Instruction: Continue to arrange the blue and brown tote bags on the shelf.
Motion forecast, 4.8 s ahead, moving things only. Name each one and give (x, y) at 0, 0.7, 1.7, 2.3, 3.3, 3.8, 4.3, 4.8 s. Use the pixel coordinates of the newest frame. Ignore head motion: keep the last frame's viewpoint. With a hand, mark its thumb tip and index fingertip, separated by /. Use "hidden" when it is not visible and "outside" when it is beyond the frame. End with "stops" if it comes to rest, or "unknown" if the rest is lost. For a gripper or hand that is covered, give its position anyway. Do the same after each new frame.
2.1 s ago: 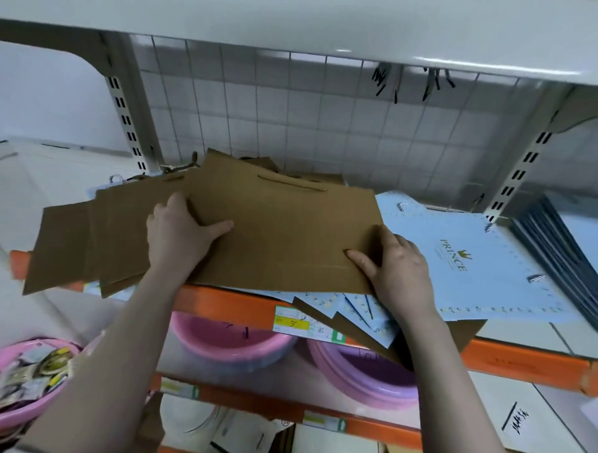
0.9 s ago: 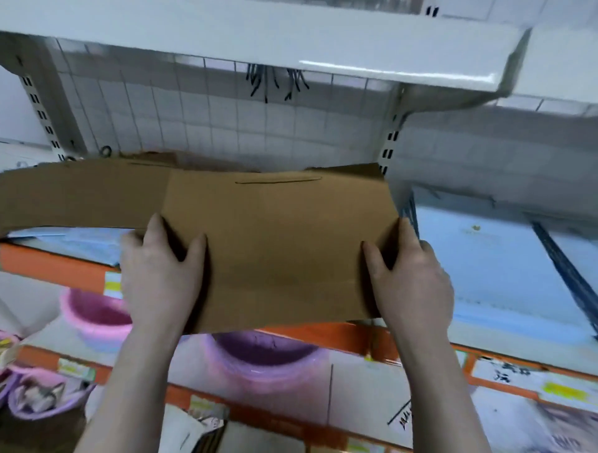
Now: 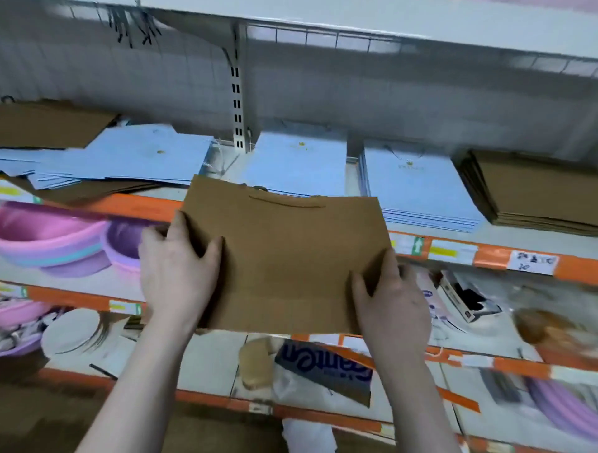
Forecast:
brown paper tote bag: (285, 262) (494, 265) (507, 223) (490, 210) (496, 204) (499, 191) stops
left hand: (217, 236)/(180, 214) (538, 235)/(486, 205) (534, 188)/(503, 174) (519, 186)/(489, 176) (535, 196)/(506, 179) (521, 233)/(495, 218) (397, 281)/(361, 268) (175, 320)/(105, 303)
right hand: (355, 266)/(391, 237) outside outside outside outside (567, 233)/(571, 215) (447, 265)/(452, 233) (275, 265)/(278, 227)

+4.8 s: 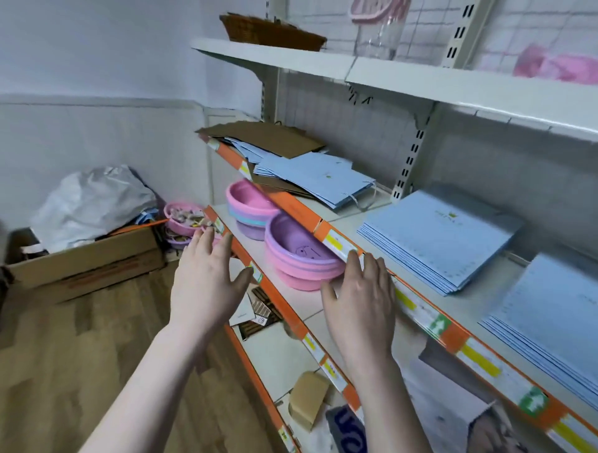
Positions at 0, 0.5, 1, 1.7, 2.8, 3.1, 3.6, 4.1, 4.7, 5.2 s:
brown paper tote bag: (276, 139) (276, 139) (276, 139) (270, 140) (276, 142) (269, 159) (242, 189) (283, 228) outside hidden
left hand: (247, 269)/(225, 235) (239, 186)/(229, 164) (248, 147)/(241, 136) (262, 132)/(256, 127) (255, 129)/(251, 114) (250, 145)/(244, 138) (229, 173)/(227, 161) (267, 198)/(268, 178) outside outside
right hand: (331, 283)/(354, 258) (292, 194)/(312, 185) (282, 151)/(297, 148) (278, 145)/(298, 149) (303, 151)/(326, 150) (298, 167)/(319, 171) (263, 200)/(291, 202) (302, 263)/(337, 277) unknown

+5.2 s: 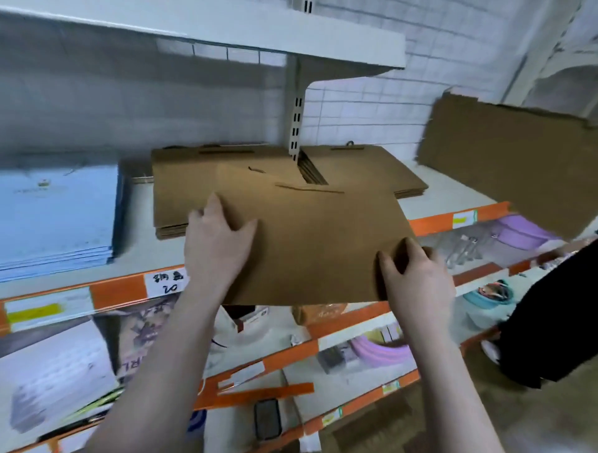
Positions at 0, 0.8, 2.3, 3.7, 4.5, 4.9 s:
brown paper tote bag: (308, 243) (384, 176) (367, 171) hidden hidden hidden
left hand: (252, 214)/(214, 192) (355, 174)/(329, 164) (336, 164)/(316, 157) outside unknown
right hand: (384, 249)/(405, 242) (420, 175)/(426, 168) (391, 165)/(397, 157) (91, 355)/(93, 300) outside outside

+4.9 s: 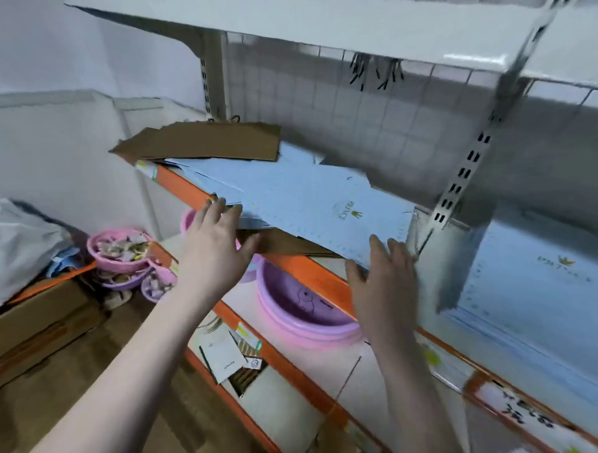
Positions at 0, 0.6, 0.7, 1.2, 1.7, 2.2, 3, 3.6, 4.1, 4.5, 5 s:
blue PRINCE paper tote bag: (327, 205) (327, 205) (322, 212) (328, 203) (308, 212) (311, 215) (314, 206) (321, 225) (371, 236) (509, 293) (523, 297)
left hand: (254, 234)/(234, 211) (304, 198)/(291, 179) (310, 198)/(292, 181) (296, 179)/(279, 146) (275, 200)/(254, 187) (301, 197)/(287, 168) (271, 185)/(243, 188) (275, 212)/(263, 202) (337, 214)/(320, 175) (500, 272)/(470, 227) (522, 283)/(490, 277)
right hand: (350, 263)/(374, 242) (358, 234)/(381, 244) (355, 236)/(383, 241) (360, 228)/(392, 215) (336, 218)/(373, 218) (339, 229)/(360, 206) (340, 221)/(374, 223) (344, 248)/(393, 221) (416, 280)/(439, 275) outside outside

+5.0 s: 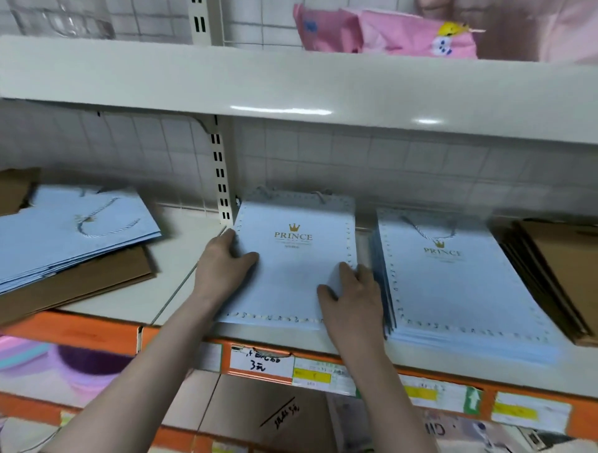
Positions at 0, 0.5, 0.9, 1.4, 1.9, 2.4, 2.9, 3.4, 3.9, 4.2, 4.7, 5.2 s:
blue PRINCE paper tote bag: (290, 259) (296, 246) (297, 245) (303, 226) stops
brown paper tote bag: (15, 189) (15, 189) (15, 189) (15, 189) (15, 189) (15, 189) (15, 189) outside outside outside outside outside
left hand: (258, 253)/(238, 257) (264, 236)/(249, 236) (269, 229)/(252, 225) (153, 264)/(117, 236) outside outside outside outside outside outside outside outside
right hand: (326, 277)/(339, 258) (325, 256)/(334, 255) (323, 243)/(347, 227) (241, 284)/(265, 260) (25, 315)/(76, 276) outside outside outside/(4, 198) outside/(17, 182) outside/(8, 182) outside/(28, 199) outside/(36, 226)

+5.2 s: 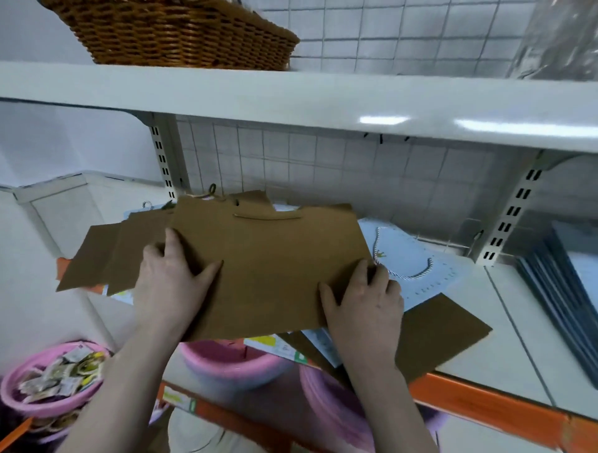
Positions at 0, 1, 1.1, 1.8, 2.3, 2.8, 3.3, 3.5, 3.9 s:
brown paper tote bag: (269, 271) outside outside hidden outside outside outside outside outside
left hand: (220, 261)/(168, 227) outside/(563, 410) outside outside outside outside outside outside outside
right hand: (326, 284)/(370, 265) outside unknown

